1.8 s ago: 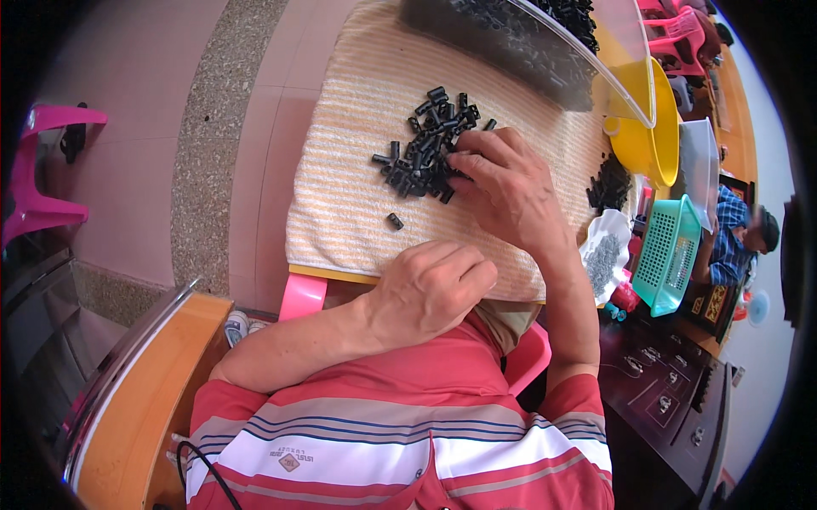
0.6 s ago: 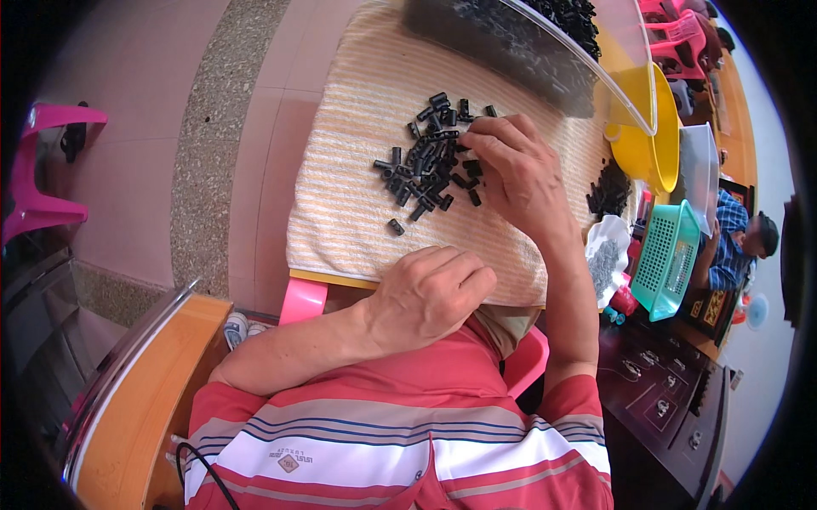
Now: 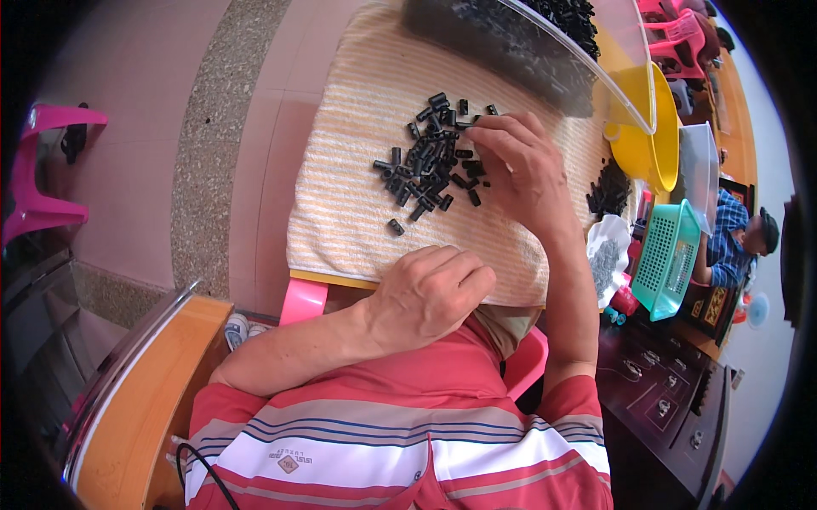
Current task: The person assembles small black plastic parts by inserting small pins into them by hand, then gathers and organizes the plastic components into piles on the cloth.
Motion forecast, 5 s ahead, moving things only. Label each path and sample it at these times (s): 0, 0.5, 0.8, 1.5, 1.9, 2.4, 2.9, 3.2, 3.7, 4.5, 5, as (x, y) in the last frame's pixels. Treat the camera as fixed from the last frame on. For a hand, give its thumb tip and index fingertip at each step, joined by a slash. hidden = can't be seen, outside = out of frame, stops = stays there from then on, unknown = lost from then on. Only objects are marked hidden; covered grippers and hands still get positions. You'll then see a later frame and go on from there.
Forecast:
small black plastic part: hidden hidden hidden hidden hidden hidden (491, 190) (491, 190) (504, 188) (546, 184) (546, 184)
small grey pin: hidden (486, 183) (486, 183) (486, 183) (486, 183) (475, 179) (510, 184) (536, 190) hidden hidden hidden
right hand: (491, 151)/(473, 131) (520, 160)/(513, 141) (520, 179)/(515, 160) (550, 194)/(544, 170) (517, 188)/(517, 178) (482, 189)/(474, 179) (515, 190)/(516, 186) (540, 196)/(542, 187) (508, 195)/(507, 184) (481, 202)/(483, 186) (482, 174)/(483, 161)

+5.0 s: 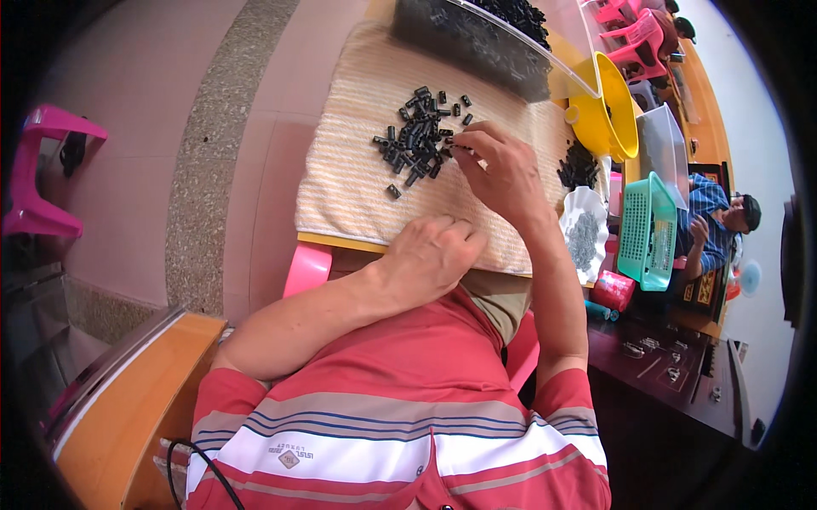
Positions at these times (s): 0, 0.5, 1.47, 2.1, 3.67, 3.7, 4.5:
handful of black plastic parts: hidden hidden hidden (519, 35) (508, 144) (509, 145) (520, 146)
left hand: (466, 253)/(464, 248) (471, 261)/(462, 253) (464, 266)/(463, 262) (474, 237)/(459, 233) (476, 106)/(490, 114) (480, 107)/(491, 115) (496, 107)/(505, 119)
right hand: (460, 150)/(460, 139) (550, 46)/(545, 39) (503, 67)/(491, 39) (502, 42)/(496, 33) (490, 135)/(499, 122) (492, 135)/(500, 122) (503, 133)/(512, 123)

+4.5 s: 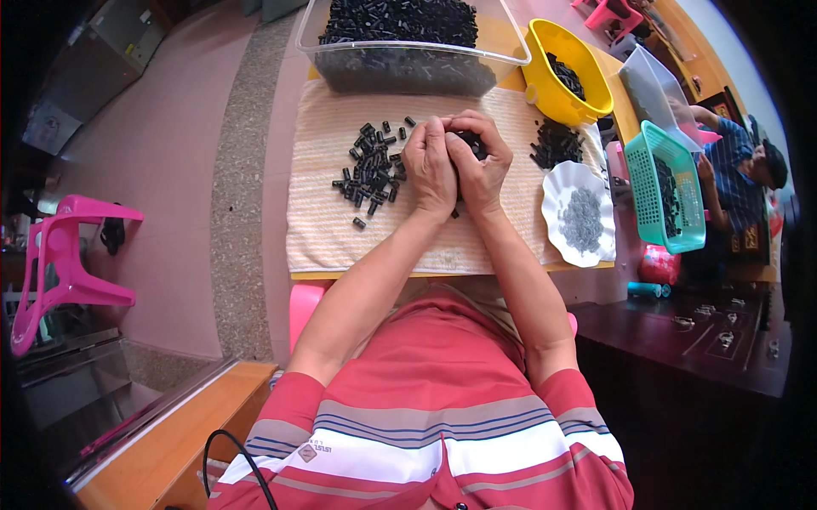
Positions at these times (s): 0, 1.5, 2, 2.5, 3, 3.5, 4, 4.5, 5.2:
handful of black plastic parts: (466, 145) (453, 164) stops
left hand: (433, 117)/(454, 124) (423, 113)/(439, 122) (426, 116)/(438, 124) (432, 123)/(439, 128) (433, 132)/(441, 135) (417, 149)/(422, 142) (343, 182)/(338, 176) (412, 229)/(408, 223) (433, 229)/(426, 220)
right hand: (451, 138)/(455, 126) (442, 170)/(437, 141) (453, 166)/(449, 149) (460, 208)/(465, 190) (464, 210)/(464, 196) (453, 211)/(452, 192) (487, 218)/(490, 208) (517, 233)/(520, 222) (552, 228)/(556, 215)

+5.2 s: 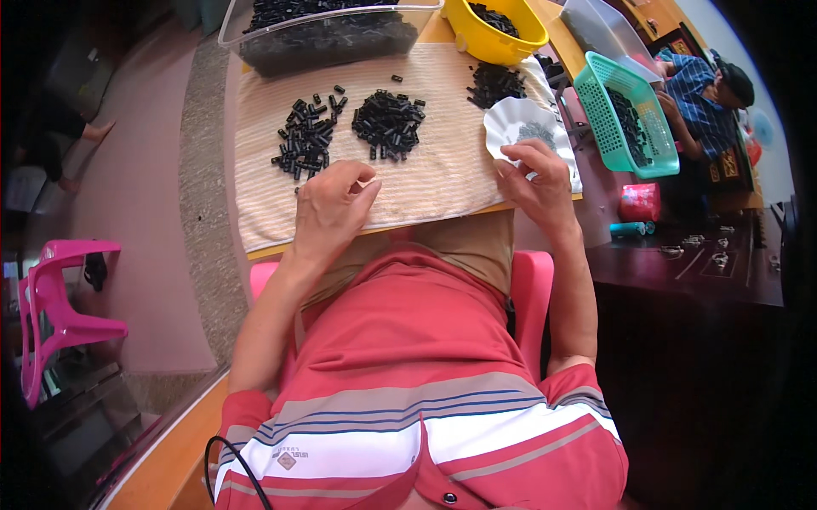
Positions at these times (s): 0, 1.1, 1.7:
right hand: (502, 164)/(504, 150) (404, 164)/(404, 154) (394, 161)/(384, 145)

